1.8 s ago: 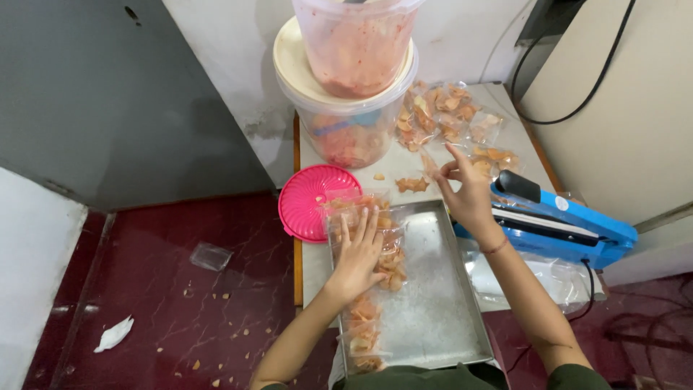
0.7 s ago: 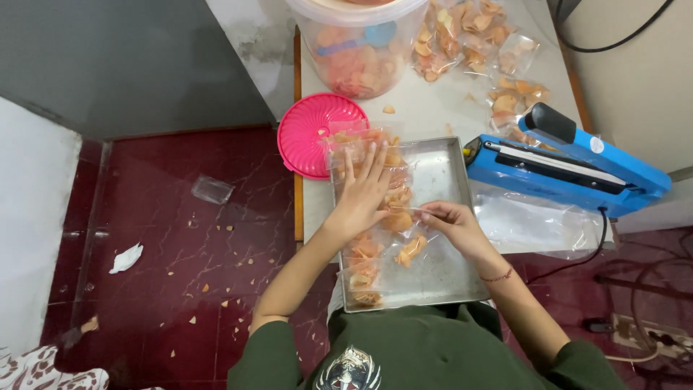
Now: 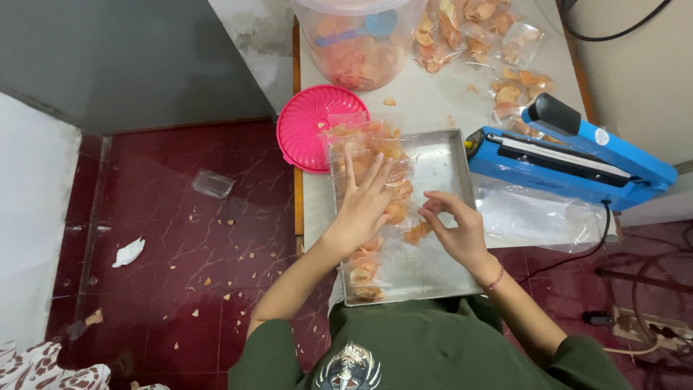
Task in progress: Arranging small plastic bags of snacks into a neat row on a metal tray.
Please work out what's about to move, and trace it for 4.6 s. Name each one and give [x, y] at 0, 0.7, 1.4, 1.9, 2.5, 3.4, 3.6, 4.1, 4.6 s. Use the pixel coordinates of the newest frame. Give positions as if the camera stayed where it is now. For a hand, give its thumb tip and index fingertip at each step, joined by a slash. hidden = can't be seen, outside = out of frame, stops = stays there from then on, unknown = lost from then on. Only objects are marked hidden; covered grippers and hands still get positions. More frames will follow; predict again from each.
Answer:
small clear bag of orange chips: [417, 232] [412, 224] [405, 231] [403, 226] [408, 224] [404, 228] [403, 228] [438, 237] [400, 233]
left hand: [389, 219]/[390, 195] [386, 218]/[390, 190] [392, 219]/[390, 196] [399, 229]/[392, 215] [403, 227]/[385, 217] [396, 225]/[388, 221] [394, 224]/[387, 221] [394, 240]/[381, 229] [387, 235]/[412, 187]
right hand: [422, 210]/[425, 190] [431, 229]/[432, 209] [408, 235]/[416, 231] [415, 232]/[415, 226] [417, 235]/[418, 225] [412, 243]/[415, 241] [412, 245]/[415, 243] [448, 221]/[442, 215] [405, 236]/[401, 216]

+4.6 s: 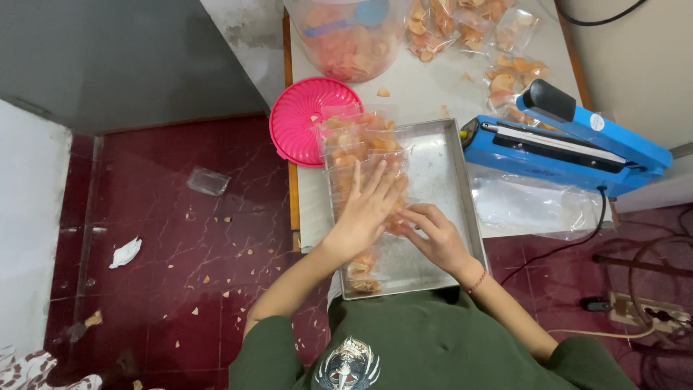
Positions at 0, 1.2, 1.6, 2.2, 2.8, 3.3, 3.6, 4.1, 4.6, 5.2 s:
small clear bag of orange chips: hidden hidden [510, 68] [498, 80] [506, 14] [440, 146] [437, 179] [394, 227] stops
left hand: [383, 227]/[407, 178] [366, 172]/[380, 150] [452, 92]/[458, 75] [459, 94]/[469, 83] [475, 46]/[461, 1] [430, 162]/[433, 151] [422, 193]/[427, 181] [397, 217]/[395, 185] [390, 230]/[399, 198] [400, 236]/[404, 177]
right hand: [401, 228]/[397, 208] [422, 222]/[415, 179] [546, 20]/[529, 10] [508, 77]/[492, 78] [526, 9]/outside [473, 126]/[528, 48] [459, 178]/[465, 127] [409, 237]/[400, 215] [402, 221]/[394, 212] [464, 176]/[469, 145]

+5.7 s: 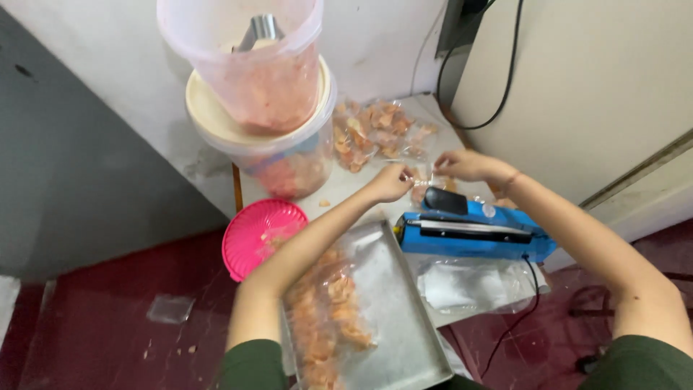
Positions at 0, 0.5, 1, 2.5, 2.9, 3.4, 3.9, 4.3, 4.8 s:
small clear bag of orange chips: [422, 180] [430, 176] [430, 136] [375, 348] [362, 348] stops
left hand: [414, 181]/[412, 177] [437, 188]/[428, 183] [423, 129]/[420, 127] [363, 351]/[360, 334] [354, 351]/[353, 343] [353, 354]/[365, 309] [377, 378]/[372, 316] [380, 239]/[367, 196] [354, 135]/[352, 135]
right hand: [435, 170]/[437, 167] [438, 191]/[444, 177] [439, 126]/[434, 119] [387, 346]/[380, 304] [373, 348]/[380, 304] [369, 351]/[385, 314] [385, 355]/[380, 330] [366, 222]/[364, 192] [362, 136]/[378, 120]

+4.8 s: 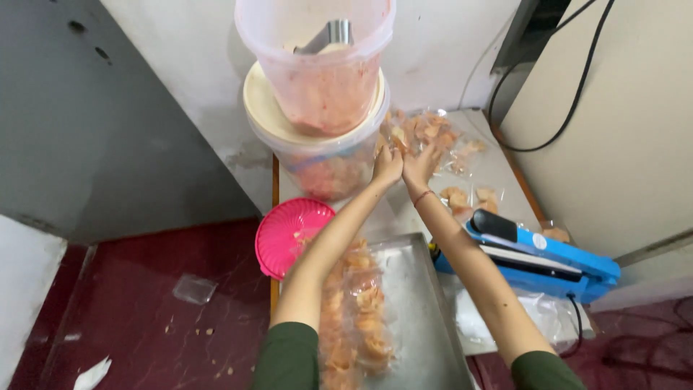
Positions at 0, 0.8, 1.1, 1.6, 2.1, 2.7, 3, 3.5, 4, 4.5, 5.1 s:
pile of clear chip bags: [424, 138] [432, 137] [430, 143] [425, 170] [440, 195] [434, 205] [434, 199] [415, 206] stops
small clear bag of orange chips: hidden hidden hidden hidden hidden hidden [438, 171] [420, 167] [396, 253] [398, 361] outside
left hand: [396, 147]/[393, 148] [414, 126]/[400, 114] [421, 141]/[400, 126] [426, 158]/[412, 139] [437, 168]/[416, 145] [426, 181]/[413, 167] [419, 180]/[415, 163] [411, 147]/[405, 144] [400, 270]/[395, 241] [389, 364]/[395, 327] outside/[391, 380]
right hand: [404, 150]/[424, 136] [423, 109]/[438, 100] [417, 115]/[425, 111] [423, 138]/[428, 135] [461, 161]/[475, 160] [448, 155]/[461, 163] [443, 167]/[467, 150] [422, 145]/[436, 149] [406, 246]/[409, 258] [416, 362]/[414, 344] outside/[404, 382]

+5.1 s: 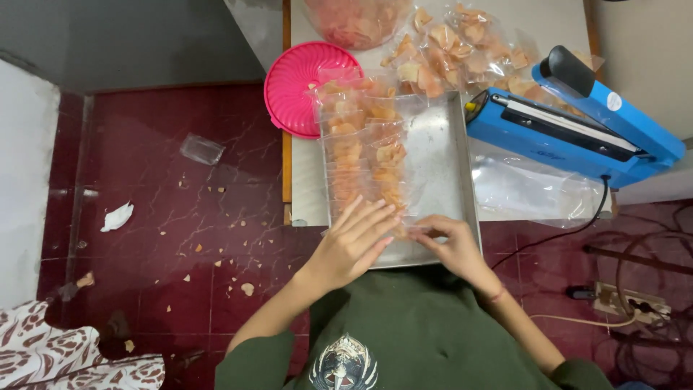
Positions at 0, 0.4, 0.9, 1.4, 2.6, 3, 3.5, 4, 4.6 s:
small clear bag of orange chips: [398, 230] [396, 225] [390, 215] [390, 215] hidden hidden hidden hidden hidden
small clear bag of pale chips: hidden hidden [411, 64] [413, 64] [425, 238] [403, 232] [395, 230] [390, 237] [390, 237]
small clear bag of orange chips: hidden hidden hidden hidden hidden hidden hidden [415, 61] [433, 45]
left hand: [391, 242]/[403, 219] [387, 232]/[389, 221] [391, 235]/[392, 207] [427, 110]/[422, 106] [413, 247]/[414, 232] [396, 261]/[401, 228] [390, 251]/[402, 237] [382, 247]/[393, 233] [437, 73]/[432, 58]
right hand: [411, 238]/[410, 230] [395, 236]/[402, 230] [426, 238]/[420, 219] [434, 110]/[430, 75] [427, 250]/[434, 243] [395, 240]/[402, 238] [394, 243]/[410, 190] [433, 208]/[422, 165] [424, 80]/[413, 64]

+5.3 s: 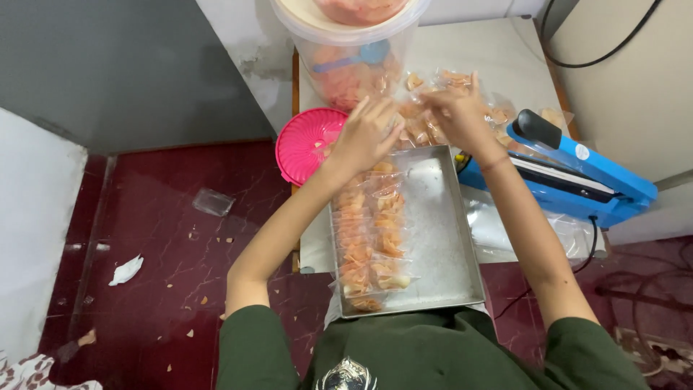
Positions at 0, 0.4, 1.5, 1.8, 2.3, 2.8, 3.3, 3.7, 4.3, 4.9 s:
small clear bag of orange chips: [413, 112] [442, 165] [403, 294] [403, 294] [402, 296] [402, 296] hidden hidden hidden hidden
small clear bag of orange chips: hidden hidden hidden hidden [454, 140] [460, 138] [429, 288] [398, 305] [397, 296] [398, 289]
left hand: [406, 129]/[403, 107] [417, 183]/[407, 137] [398, 323]/[400, 280] [397, 303]/[401, 287] [392, 306]/[396, 283] [405, 313]/[401, 281] [399, 301]/[396, 281] [393, 294]/[393, 279] [384, 297]/[397, 274] [380, 267]/[396, 246]
right hand: [430, 112]/[419, 103] [471, 179]/[503, 128] [400, 301]/[411, 293] [399, 301]/[418, 292] [435, 155]/[442, 139] [450, 131]/[449, 132] [459, 260]/[457, 204] [410, 317]/[394, 312] [395, 319]/[389, 310] [427, 332]/[400, 307]

